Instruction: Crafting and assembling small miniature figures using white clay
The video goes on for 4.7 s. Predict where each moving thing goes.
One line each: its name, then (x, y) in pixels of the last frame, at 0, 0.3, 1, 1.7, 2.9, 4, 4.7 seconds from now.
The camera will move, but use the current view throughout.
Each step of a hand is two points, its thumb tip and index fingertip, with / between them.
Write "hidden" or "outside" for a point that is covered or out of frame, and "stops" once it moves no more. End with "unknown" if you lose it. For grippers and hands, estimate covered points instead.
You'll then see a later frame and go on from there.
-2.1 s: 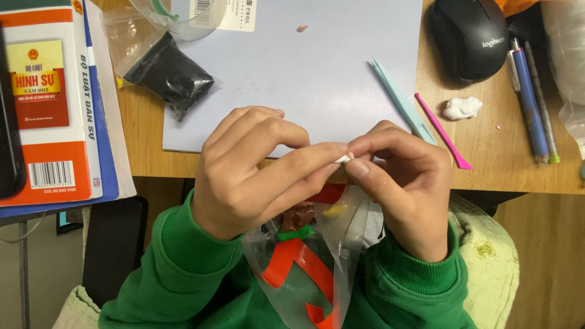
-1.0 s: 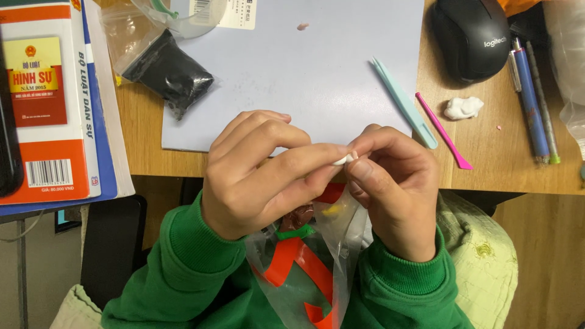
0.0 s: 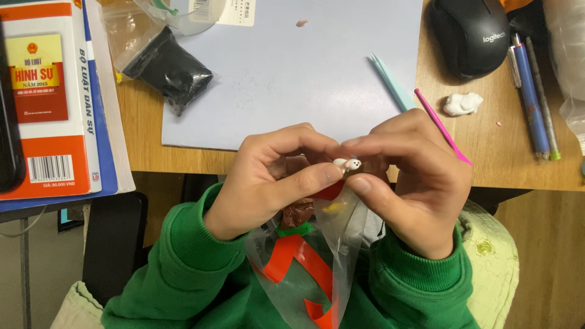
small white clay figure with a face: (347, 164) (338, 167) (351, 174) (343, 164) (341, 142) (354, 172) (352, 166)
left hand: (336, 171)/(345, 158) (334, 169)/(341, 168) (338, 178)/(349, 167) (331, 167)/(347, 162) (334, 146)/(338, 136) (348, 176)/(355, 170) (342, 170)/(355, 162)
right hand: (351, 173)/(354, 146) (362, 175)/(362, 158) (359, 176)/(361, 163) (360, 172)/(365, 142) (363, 164)/(370, 141) (365, 173)/(369, 165) (372, 176)/(374, 153)

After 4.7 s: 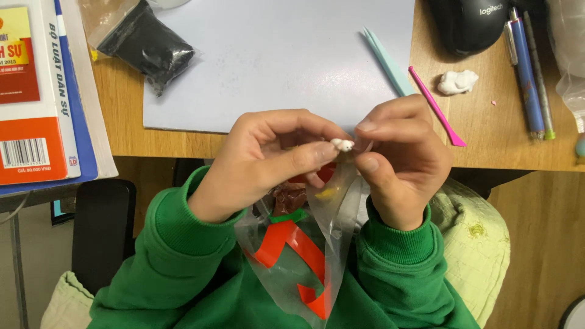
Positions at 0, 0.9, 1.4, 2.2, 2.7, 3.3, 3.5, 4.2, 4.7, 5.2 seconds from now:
small white clay figure with a face: (343, 145) (339, 158) (326, 105) outside outside outside outside outside outside (345, 3)
left hand: (332, 149)/(346, 142) (330, 162)/(344, 156) (320, 113)/(328, 103) outside outside outside outside outside outside (342, 8)/outside
right hand: (364, 155)/(366, 131) (346, 169)/(359, 138) (359, 130)/(369, 92) outside (365, 3)/outside (356, 4)/outside (349, 3)/outside (344, 5)/outside (365, 4)/outside (359, 11)/(345, 5)

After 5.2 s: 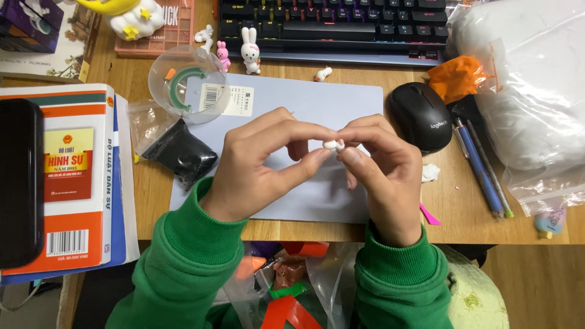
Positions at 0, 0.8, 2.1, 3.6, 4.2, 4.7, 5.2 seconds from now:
small white clay figure with a face: (334, 145) (328, 139) (340, 75) (355, 73) stops
left hand: (331, 151)/(332, 138) (321, 143)/(325, 135) (291, 186)/(290, 170) (339, 77)/(353, 64) (347, 65)/(359, 69) (351, 65)/(357, 71) (355, 75)/(349, 71)
right hand: (344, 149)/(333, 141) (342, 150)/(344, 123) (341, 73)/(344, 72) (570, 239)/(535, 227) (506, 183)/(479, 181) (503, 182)/(477, 180) (497, 181)/(473, 177)

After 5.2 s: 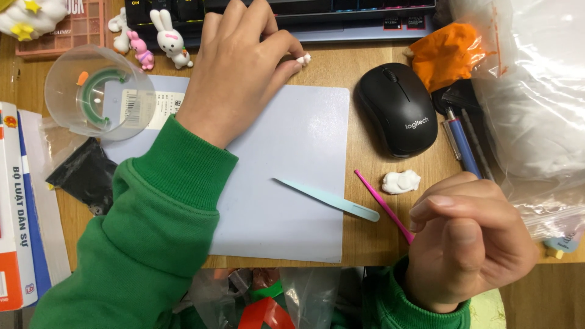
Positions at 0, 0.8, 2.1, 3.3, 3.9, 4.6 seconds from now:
small white clay figure with a face: (303, 59) (357, 137) (361, 150) (359, 148) (357, 143) (345, 115)
left hand: (302, 60)/(292, 56) (343, 126)/(333, 127) (351, 140)/(348, 131) (353, 150)/(355, 133) (351, 145)/(354, 129) (339, 118)/(338, 99)
right hand: (466, 222)/(441, 205) (364, 147)/(367, 129) (363, 157)/(367, 142) (378, 158)/(391, 142) (382, 159)/(393, 146) (385, 154)/(410, 132)

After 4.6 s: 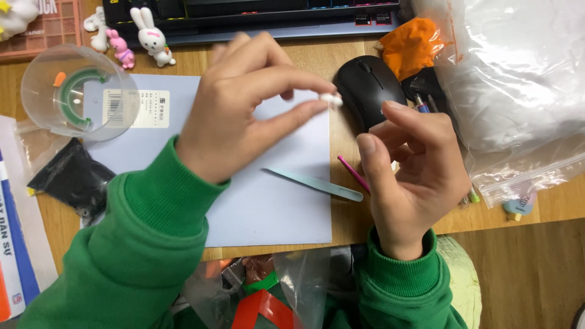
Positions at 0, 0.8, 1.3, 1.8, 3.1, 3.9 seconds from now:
small white clay figure with a face: (332, 100) (274, 67) (272, 68) (272, 68) hidden hidden
small elongated white clay figure: (254, 52) (254, 52) (254, 52) (240, 53) (202, 50) (194, 48)
left hand: (327, 102)/(326, 85) (282, 66)/(270, 63) (251, 49)/(228, 55) (242, 54)/(230, 53) (185, 152)/(166, 146) (181, 150)/(169, 146)
right hand: (370, 133)/(391, 111) (361, 139)/(365, 127) (358, 140)/(360, 128) (352, 137)/(350, 129) (213, 56)/(186, 24) (205, 44)/(176, 13)

